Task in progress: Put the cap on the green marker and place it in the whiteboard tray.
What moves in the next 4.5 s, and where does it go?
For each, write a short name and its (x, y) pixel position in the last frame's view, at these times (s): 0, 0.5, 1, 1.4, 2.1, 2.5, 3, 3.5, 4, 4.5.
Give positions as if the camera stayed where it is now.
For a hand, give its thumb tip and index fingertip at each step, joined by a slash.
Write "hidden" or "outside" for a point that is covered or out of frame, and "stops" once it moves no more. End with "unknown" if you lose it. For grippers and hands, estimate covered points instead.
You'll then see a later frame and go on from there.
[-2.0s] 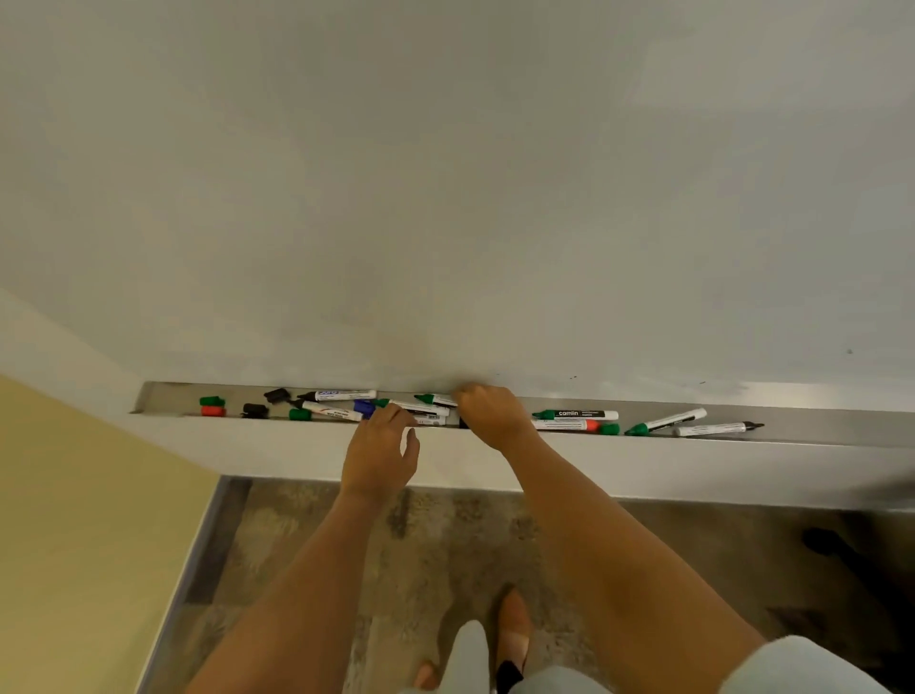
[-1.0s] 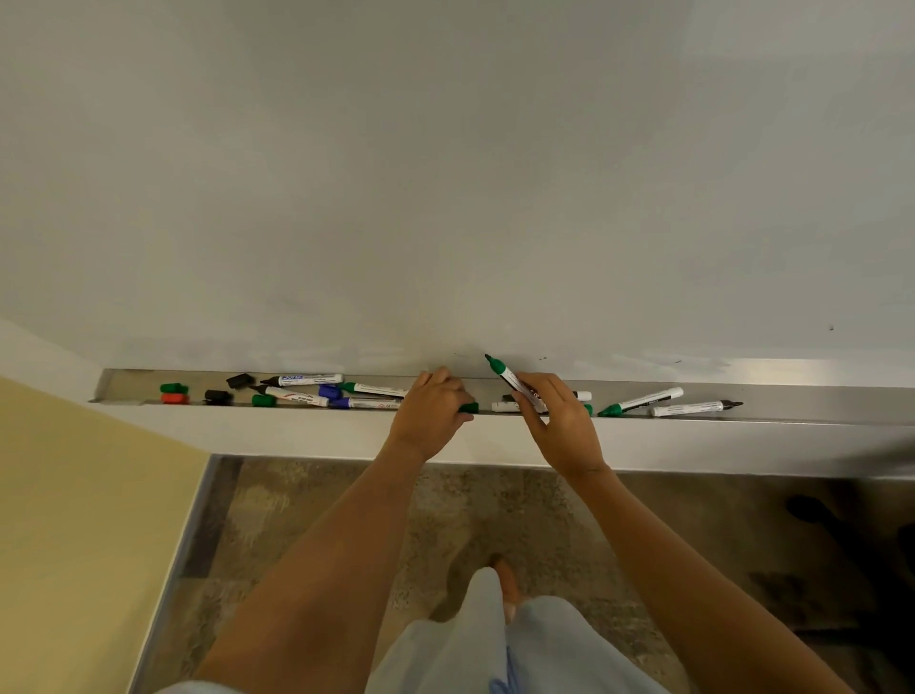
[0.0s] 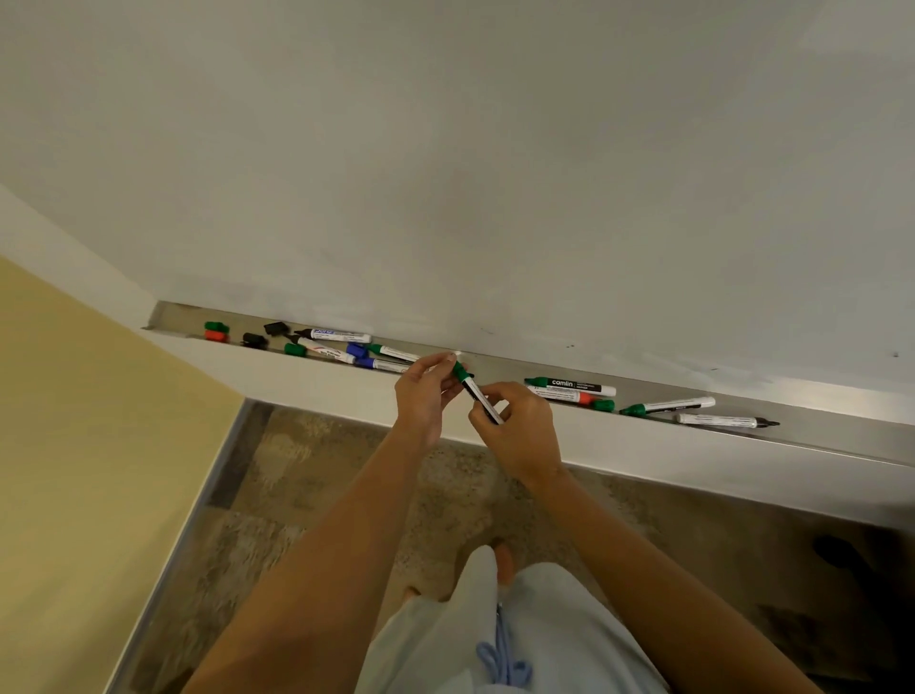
green marker with white barrel: (479, 396) (464, 377) (427, 364) (453, 359) (465, 369) stops
green marker with white barrel: (393, 353) (393, 353) (393, 353) (393, 353) (393, 353) (369, 347) (366, 342) (334, 363) (349, 364) (364, 363)
green marker cap: (460, 372) (444, 357) (418, 352) (434, 353) hidden hidden hidden (433, 360) stops
green marker cap: (295, 349) (295, 349) (295, 349) (295, 349) (295, 349) (292, 347) (288, 345) (315, 341) (334, 348) (350, 346)
left hand: (453, 362)/(452, 359) (438, 346)/(434, 352) (413, 339)/(411, 348) (353, 357)/(358, 354) (301, 361)/(288, 345) (299, 364)/(295, 343) (289, 347)/(296, 340) (306, 338)/(314, 336) (323, 342)/(328, 338) (342, 340)/(348, 339)
right hand: (472, 405)/(475, 391) (457, 380)/(462, 382) (430, 360)/(428, 373) (459, 367)/(464, 357) (397, 359)/(391, 344) (389, 358)/(383, 343) (371, 350)/(369, 338) (332, 367)/(339, 358) (345, 367)/(355, 360) (356, 361)/(364, 361)

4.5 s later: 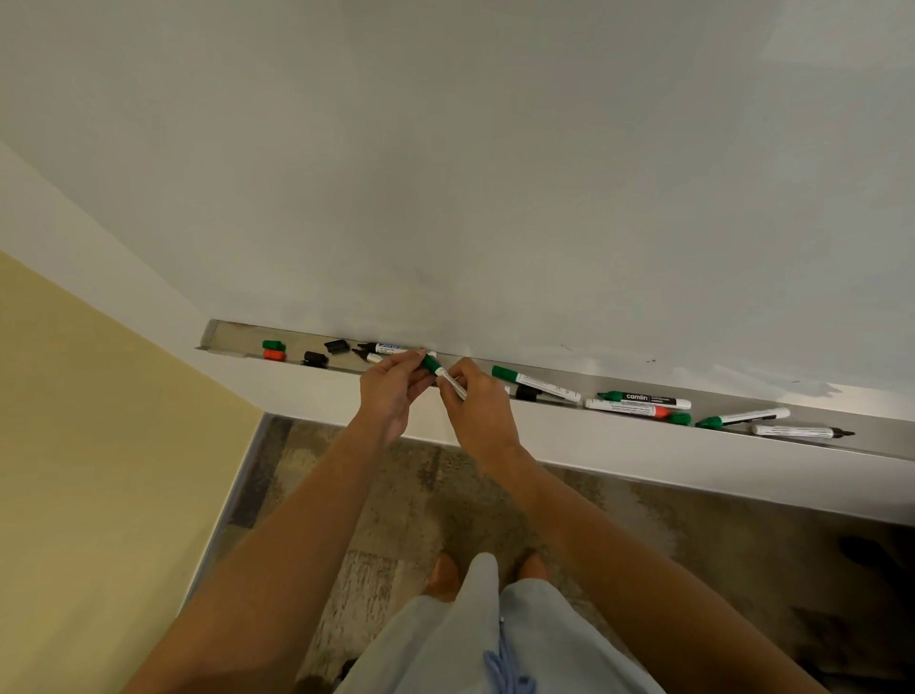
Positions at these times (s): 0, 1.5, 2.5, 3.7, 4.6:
green marker with white barrel: (450, 381) (544, 375) stops
green marker with white barrel: (646, 399) (636, 392) (787, 422) (633, 414) (612, 395)
green marker cap: (430, 363) (505, 366) stops
green marker cap: (679, 418) hidden (694, 419) (608, 396) (580, 391)
left hand: (424, 357)/(427, 356) (523, 372)/(529, 367) (706, 423)/(692, 414) (613, 370)/(617, 375) (543, 359)/(549, 362)
right hand: (443, 379)/(450, 379) (646, 395)/(641, 384) (787, 422)/(791, 408) (630, 422)/(634, 408) (622, 400)/(621, 389)

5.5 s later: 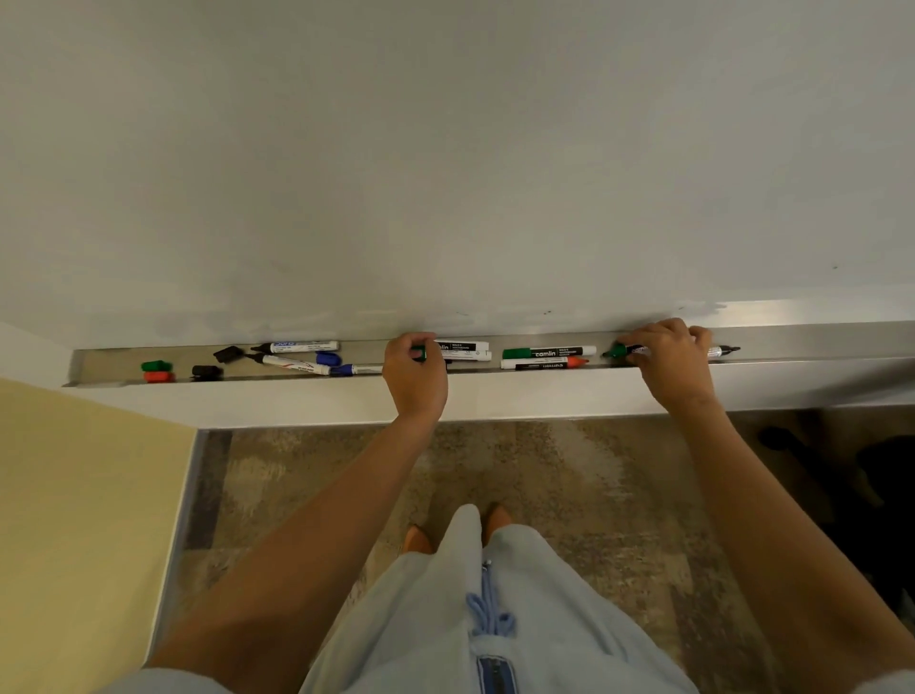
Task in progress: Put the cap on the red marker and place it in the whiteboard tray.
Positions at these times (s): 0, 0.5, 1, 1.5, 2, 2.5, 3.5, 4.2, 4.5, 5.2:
green marker with white barrel: (639, 348) (546, 327) (335, 364) (300, 392) (305, 382) (341, 394) (414, 377) (524, 343) (537, 354) (537, 354)
green marker cap: (156, 366) (156, 366) (156, 366) (146, 365) (275, 360) (326, 384) (397, 367) (509, 344) (508, 353) (508, 353)
red marker with white barrel: (545, 363) (545, 363) (545, 363) (545, 363) (545, 363) (545, 363) (545, 363) (545, 363) (527, 365) (508, 361)
left hand: (428, 342)/(431, 336) (345, 355)/(345, 347) (174, 366)/(152, 358) (155, 364)/(150, 359) (278, 370)/(270, 356) (317, 397)/(321, 378) (372, 363)/(377, 358) (338, 392)/(339, 378) (318, 388)/(319, 374) (246, 389)/(238, 377)
right hand: (639, 352)/(628, 341) (532, 337)/(529, 321) (349, 370)/(345, 353) (321, 400)/(311, 382) (316, 384)/(312, 365) (351, 397)/(347, 380) (419, 378)/(420, 364) (544, 351)/(536, 337) (528, 376)/(534, 362) (510, 363)/(514, 351)

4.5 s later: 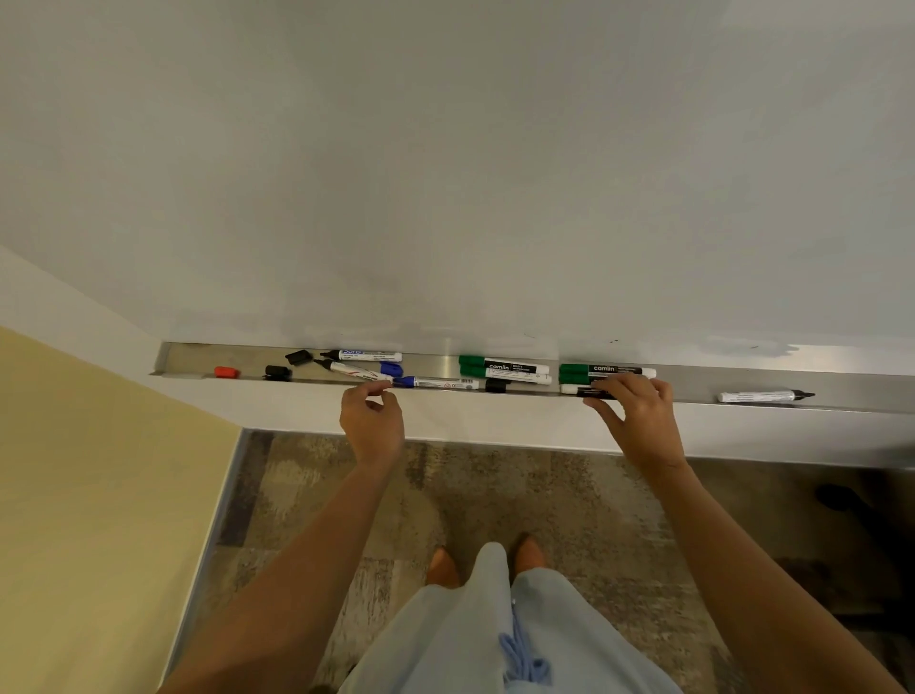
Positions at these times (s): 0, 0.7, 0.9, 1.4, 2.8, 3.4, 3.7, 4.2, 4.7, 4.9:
red marker with white barrel: (595, 391) (581, 384) (547, 369) (456, 377) (432, 372) (438, 401) (453, 403) (499, 400) (594, 368) (602, 366)
red marker cap: (227, 372) (227, 372) (227, 372) (225, 370) (397, 368) (415, 383) (429, 387) (471, 383) (565, 367) (568, 365)
left hand: (384, 396)/(387, 383) (318, 391)/(312, 379) (269, 376)/(253, 368) (229, 370)/(215, 366) (388, 361)/(404, 368) (407, 370)/(417, 378) (420, 373)/(429, 383) (459, 370)/(466, 378) (501, 382)/(489, 372) (502, 383)/(490, 374)
right hand: (591, 402)/(597, 389) (576, 387)/(579, 376) (545, 374)/(548, 361) (449, 381)/(453, 365) (438, 374)/(441, 364) (430, 401)/(433, 399) (448, 403)/(450, 398) (497, 400)/(498, 397) (604, 378)/(602, 364) (622, 374)/(622, 364)

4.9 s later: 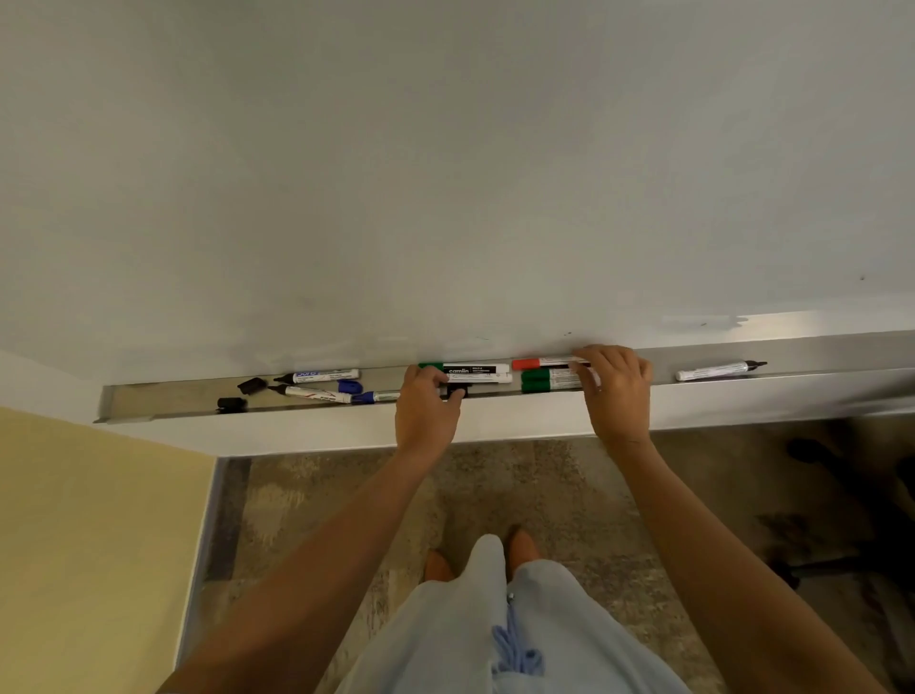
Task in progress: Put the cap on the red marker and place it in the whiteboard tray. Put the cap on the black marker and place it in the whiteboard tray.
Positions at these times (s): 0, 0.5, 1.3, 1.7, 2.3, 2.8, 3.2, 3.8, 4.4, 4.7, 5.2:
black marker with white barrel: (718, 371) (718, 370) (668, 343) (560, 360) (521, 383) (484, 409) (494, 412) (643, 369) (677, 376) stops
black marker cap: (456, 389) (460, 391) (473, 390) (490, 388) (479, 390) (465, 392) (476, 399) (609, 362) (630, 380) stops
left hand: (463, 389)/(450, 381) (473, 396)/(464, 386) (481, 398)/(481, 389) (488, 401)/(491, 384) (477, 395)/(475, 378) (451, 376)/(453, 372) (463, 382)/(470, 371) (473, 390)/(478, 380) (439, 400)/(443, 390) (387, 407)/(389, 394) (337, 394)/(329, 381)
right hand: (580, 365)/(580, 356) (710, 397)/(695, 368) (669, 340)/(674, 333) (579, 360)/(581, 353) (527, 388)/(535, 379) (479, 413)/(476, 393) (487, 408)/(487, 395) (638, 380)/(634, 363) (615, 363)/(610, 349) (465, 390)/(459, 376) (402, 396)/(400, 385)

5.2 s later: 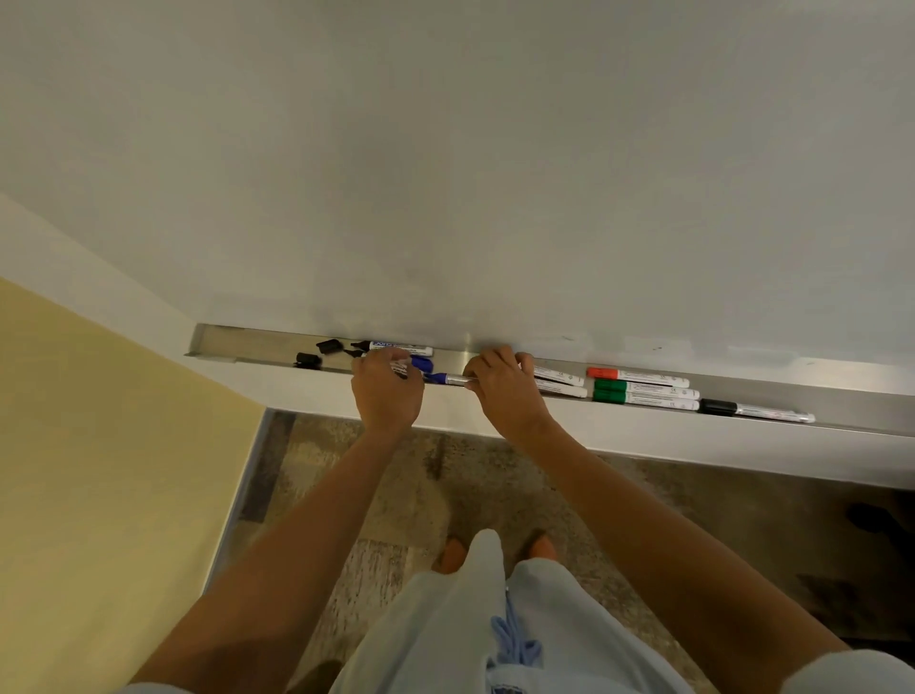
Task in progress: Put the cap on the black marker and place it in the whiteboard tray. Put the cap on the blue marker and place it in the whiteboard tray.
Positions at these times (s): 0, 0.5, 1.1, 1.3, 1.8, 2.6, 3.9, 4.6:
blue marker with white barrel: (460, 381) (484, 358) (493, 367) (481, 385) (487, 388) (484, 381) (554, 366) (554, 366)
blue marker cap: (422, 363) (419, 363) (439, 360) (434, 354) (462, 362) (469, 358) (517, 361) (517, 361)
left hand: (411, 369)/(405, 354) (437, 367)/(416, 357) (427, 345)/(440, 356) (420, 343)/(439, 353) (449, 352)/(458, 352) (460, 346)/(468, 345) (369, 383)/(368, 374) (325, 349)/(335, 345)
right hand: (473, 381)/(472, 371) (500, 369)/(493, 362) (496, 378)/(494, 374) (483, 395)/(483, 387) (484, 398)/(486, 388) (483, 385)/(486, 385) (441, 382)/(420, 358) (442, 362)/(437, 348)

